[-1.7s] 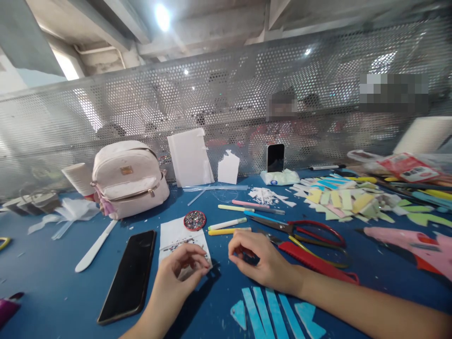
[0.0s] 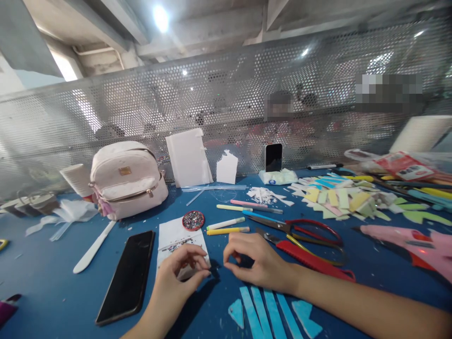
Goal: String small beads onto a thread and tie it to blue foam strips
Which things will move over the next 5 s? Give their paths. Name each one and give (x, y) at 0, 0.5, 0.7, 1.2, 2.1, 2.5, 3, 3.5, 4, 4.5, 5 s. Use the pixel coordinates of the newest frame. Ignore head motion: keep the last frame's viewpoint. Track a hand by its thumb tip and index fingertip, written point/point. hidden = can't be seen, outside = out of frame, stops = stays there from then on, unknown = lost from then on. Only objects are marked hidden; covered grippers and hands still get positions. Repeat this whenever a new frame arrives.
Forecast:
small bead: (210, 271) (208, 268) (206, 278) (209, 281) (209, 273) (208, 275) (209, 275) (210, 276) (210, 276) (210, 275) (210, 273)
left hand: (206, 270)/(205, 256) (203, 266)/(206, 267) (204, 275)/(204, 283) (206, 275)/(206, 283) (204, 272)/(199, 266) (207, 272)/(200, 268) (208, 272)/(200, 268) (208, 275)/(204, 271) stops

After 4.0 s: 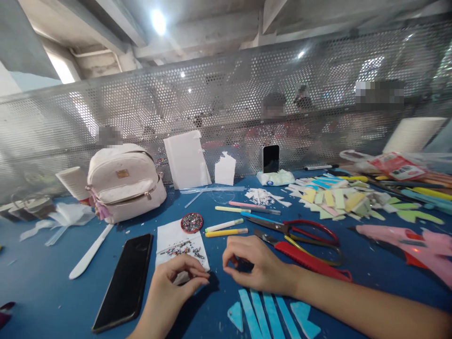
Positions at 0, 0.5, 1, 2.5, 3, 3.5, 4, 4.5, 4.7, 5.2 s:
thin clear thread with beads: (224, 268) (223, 268) (224, 271) (223, 271) (222, 272) (221, 281) (228, 262) (221, 271) (221, 275) (223, 274)
small bead: (209, 279) (208, 277) (209, 275) (213, 273) (214, 277) (220, 281) hidden hidden hidden hidden
left hand: (206, 277)/(204, 274) (205, 275)/(205, 279) (203, 273)/(206, 276) (208, 272)/(210, 277) (209, 273)/(211, 281) (217, 274)/(217, 287) (216, 293)/(218, 306) (209, 274)/(210, 285) (215, 274)/(216, 283) (212, 275)/(213, 260)
right hand: (227, 266)/(228, 270) (226, 267)/(227, 268) (227, 269)/(227, 271) (226, 270)/(227, 271) (224, 272)/(226, 271) (224, 280)/(222, 279) (232, 261)/(233, 262) (224, 272)/(221, 268) (224, 273)/(224, 274) (229, 269)/(227, 276)

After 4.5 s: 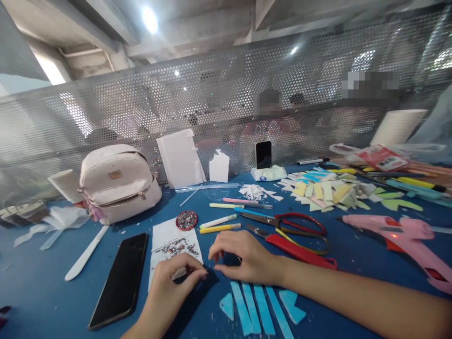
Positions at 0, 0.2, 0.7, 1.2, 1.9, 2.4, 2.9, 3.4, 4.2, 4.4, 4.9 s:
thin clear thread with beads: (213, 265) (213, 269) (215, 267) (215, 270) (216, 269) (215, 269) (215, 269) (213, 272) (214, 273) (216, 263) (217, 250)
left hand: (202, 269)/(203, 278) (207, 268)/(209, 277) (204, 269)/(206, 255) (207, 272)/(210, 252) (208, 273)/(212, 253) (208, 273)/(212, 252) (208, 272)/(215, 250) (209, 272)/(215, 249) (212, 270)/(212, 246) (212, 274)/(211, 252) (211, 275)/(218, 278)
right hand: (216, 266)/(213, 261) (215, 266)/(216, 268) (220, 262)/(218, 269) (220, 265)/(219, 270) (220, 264)/(219, 269) (220, 263)/(219, 269) (219, 265)/(219, 270) (215, 270)/(217, 272) (217, 272)/(216, 275) (221, 262)/(219, 265) (221, 249)/(219, 251)

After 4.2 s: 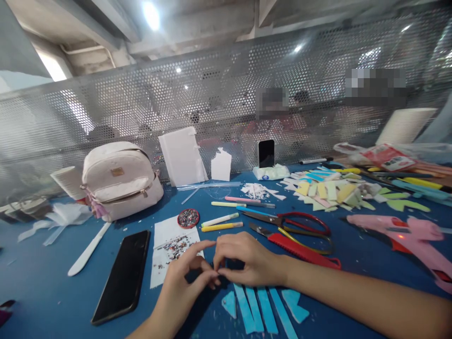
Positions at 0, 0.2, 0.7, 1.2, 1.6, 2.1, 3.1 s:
thin clear thread with beads: (217, 271) (219, 261) (220, 248) (218, 252) (218, 248) (218, 244) (218, 241)
left hand: (215, 269)/(215, 244) (215, 272)/(214, 250) (213, 273)/(221, 276) (211, 275)/(220, 276) (210, 273)/(218, 275) (187, 249)/(194, 246) (195, 252)/(198, 261)
right hand: (219, 271)/(218, 273) (224, 261)/(222, 263) (224, 248)/(222, 250) (217, 252)/(220, 252) (216, 247)/(220, 249) (218, 242)/(221, 247) (218, 239)/(222, 245)

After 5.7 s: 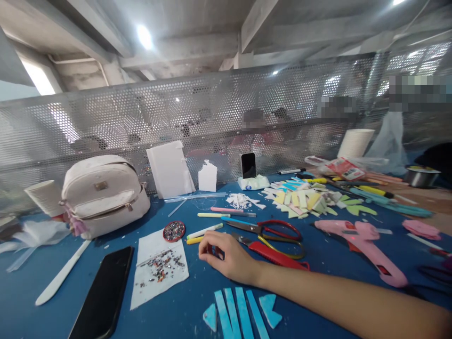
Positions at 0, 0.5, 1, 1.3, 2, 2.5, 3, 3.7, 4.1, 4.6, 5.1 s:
small bead: hidden hidden hidden hidden hidden hidden hidden hidden hidden (161, 267) (188, 260)

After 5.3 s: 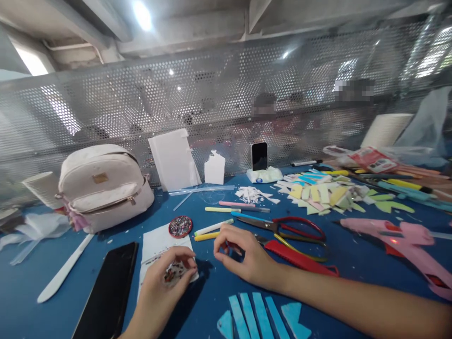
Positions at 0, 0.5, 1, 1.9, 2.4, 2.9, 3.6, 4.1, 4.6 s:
thin clear thread with beads: (215, 254) (216, 255) (216, 254) (215, 255) (212, 263) (210, 275) (213, 262) (211, 262) (211, 258)
small bead: (196, 268) (195, 271) (195, 270) (196, 269) (200, 269) (208, 275) hidden hidden hidden
left hand: (191, 267)/(193, 259) (189, 269)/(191, 258) (187, 269)/(191, 258) (187, 268)/(190, 256) (192, 268)/(197, 257) (205, 269)/(201, 259) (208, 286)/(219, 296) (178, 254)/(190, 247) (169, 230)/(173, 234)
right hand: (217, 254)/(218, 257) (218, 253)/(220, 257) (219, 253)/(220, 257) (218, 253)/(220, 257) (215, 261)/(216, 264) (213, 273)/(210, 275) (221, 261)/(214, 265) (213, 260)/(214, 263) (215, 256)/(216, 261)

